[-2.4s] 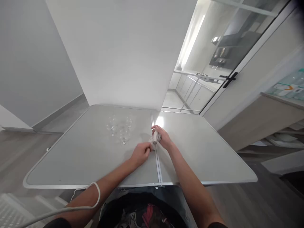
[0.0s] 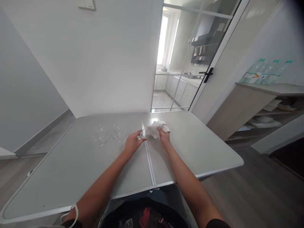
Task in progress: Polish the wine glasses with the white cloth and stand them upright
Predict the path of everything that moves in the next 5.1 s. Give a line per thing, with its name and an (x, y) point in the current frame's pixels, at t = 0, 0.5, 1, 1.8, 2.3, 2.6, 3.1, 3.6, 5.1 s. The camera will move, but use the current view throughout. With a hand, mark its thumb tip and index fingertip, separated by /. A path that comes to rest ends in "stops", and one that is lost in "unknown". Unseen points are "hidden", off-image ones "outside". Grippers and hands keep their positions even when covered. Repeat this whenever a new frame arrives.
clear wine glass: (142, 135) (146, 141) (148, 140) (147, 141) (147, 142) (147, 143) (147, 141) (147, 141) (148, 136)
left hand: (146, 139)/(142, 131) (147, 145)/(146, 141) (148, 147)/(147, 140) (148, 146)/(146, 140) (148, 148)/(146, 140) (147, 140)/(148, 147) (148, 145)/(147, 141) (146, 147)/(145, 138) (146, 139)/(147, 144)

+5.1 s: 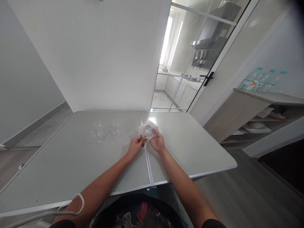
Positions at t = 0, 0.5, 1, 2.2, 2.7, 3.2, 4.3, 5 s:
white cloth: (146, 129) (144, 131) (153, 134) (149, 136) (143, 135) (142, 136) (143, 142) (145, 140)
clear wine glass: (148, 134) (146, 136) (151, 138) (148, 137) (143, 135) (140, 137) (137, 136) (139, 134)
left hand: (146, 137)/(146, 142) (144, 140)/(143, 145) (149, 142)/(146, 146) (147, 139)/(141, 138) (141, 137)/(139, 134) (135, 135)/(135, 134) (139, 132)/(134, 131) (137, 134)/(137, 128)
right hand: (154, 129)/(149, 127) (143, 140)/(141, 135) (157, 127)/(149, 131) (155, 128)/(147, 127) (151, 131)/(144, 132) (140, 138)/(139, 135) (140, 139)/(139, 138) (143, 141)/(142, 140)

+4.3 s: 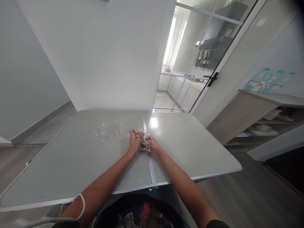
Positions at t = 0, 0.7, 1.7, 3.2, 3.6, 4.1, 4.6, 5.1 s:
white cloth: (146, 142) (147, 140) (147, 139) (159, 138) (147, 140) (157, 131) (158, 130) (144, 138)
clear wine glass: (140, 136) (142, 134) (140, 134) (141, 136) (145, 138) (159, 123) stops
left hand: (142, 132)/(137, 130) (140, 134)/(140, 128) (141, 135)/(139, 127) (147, 139)/(140, 129) (150, 143)/(143, 130) (121, 133)/(121, 128) (125, 135)/(112, 128) (126, 134)/(116, 132)
right hand: (143, 139)/(142, 138) (146, 141)/(145, 140) (142, 142)/(143, 139) (164, 127)/(157, 133) (146, 141)/(144, 141) (156, 126)/(155, 128) (157, 126)/(159, 126) (147, 136)/(144, 131)

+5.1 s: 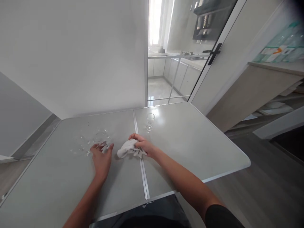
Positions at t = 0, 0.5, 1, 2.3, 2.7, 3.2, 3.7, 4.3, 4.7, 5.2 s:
white cloth: (130, 149) (136, 137) (137, 132) (133, 152) (133, 146) (135, 148) (135, 142) (138, 140) (141, 133) (139, 129)
slender clear wine glass: (99, 144) (125, 136) (132, 141) (129, 154) (131, 148) (131, 152) (134, 145) (134, 147) (134, 143) (128, 139)
left hand: (112, 144)/(100, 143) (125, 140)/(121, 135) (126, 146)/(124, 138) (126, 151)/(124, 160) (129, 150)/(129, 147) (128, 148)/(128, 156) (132, 149)/(131, 144) (131, 145)/(134, 153) (132, 148)/(129, 143) (124, 143)/(128, 139)
right hand: (134, 147)/(130, 140) (142, 130)/(138, 132) (139, 135)/(140, 137) (139, 155)/(130, 141) (134, 149)/(131, 135) (138, 153)/(132, 138) (135, 139)/(135, 132) (140, 134)/(138, 128) (145, 128)/(145, 124) (146, 128)/(144, 131)

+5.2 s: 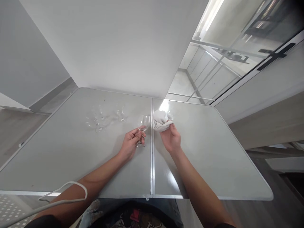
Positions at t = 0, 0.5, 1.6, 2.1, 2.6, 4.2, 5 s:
white cloth: (162, 121) (153, 135) (152, 138) (145, 138) (146, 158) (144, 144) (151, 140)
slender clear wine glass: (143, 127) (153, 137) (155, 135) (153, 136) (147, 138) (137, 132) (137, 133)
left hand: (142, 131)/(146, 128) (152, 144)/(148, 152) (151, 144)/(148, 151) (147, 142)/(148, 145) (141, 135)/(145, 127) (140, 134)/(137, 124) (143, 141)/(134, 125)
right hand: (171, 123)/(167, 125) (159, 138)/(151, 130) (155, 142)/(153, 130) (144, 142)/(149, 131) (141, 148)/(141, 144) (144, 145)/(144, 143) (149, 132)/(147, 130)

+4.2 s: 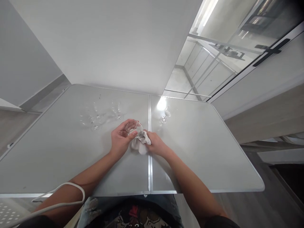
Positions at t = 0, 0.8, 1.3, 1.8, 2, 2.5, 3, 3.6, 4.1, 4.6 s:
white cloth: (142, 142) (148, 137) (149, 137) (151, 136) (153, 134) (146, 139) (166, 132) (184, 127) (182, 124) (168, 138)
slender clear wine glass: (133, 130) (134, 130) (137, 134) (138, 133) (137, 130) (140, 134) (170, 124) (189, 118) (187, 115) (187, 115)
clear wine glass: (116, 111) (116, 111) (116, 111) (116, 111) (116, 111) (116, 111) (116, 111) (116, 111) (116, 110) (133, 122)
left hand: (137, 132)/(134, 121) (140, 139)/(130, 123) (144, 143)/(136, 127) (145, 144)/(137, 127) (142, 138)/(132, 124) (144, 142)/(137, 126) (122, 126)/(117, 122) (126, 119)/(112, 110) (122, 114)/(118, 110) (135, 127)/(131, 119)
right hand: (141, 142)/(142, 141) (146, 130)/(144, 128) (144, 132)/(145, 130) (146, 131)/(147, 130) (150, 129)/(153, 131) (143, 139)/(142, 136) unknown

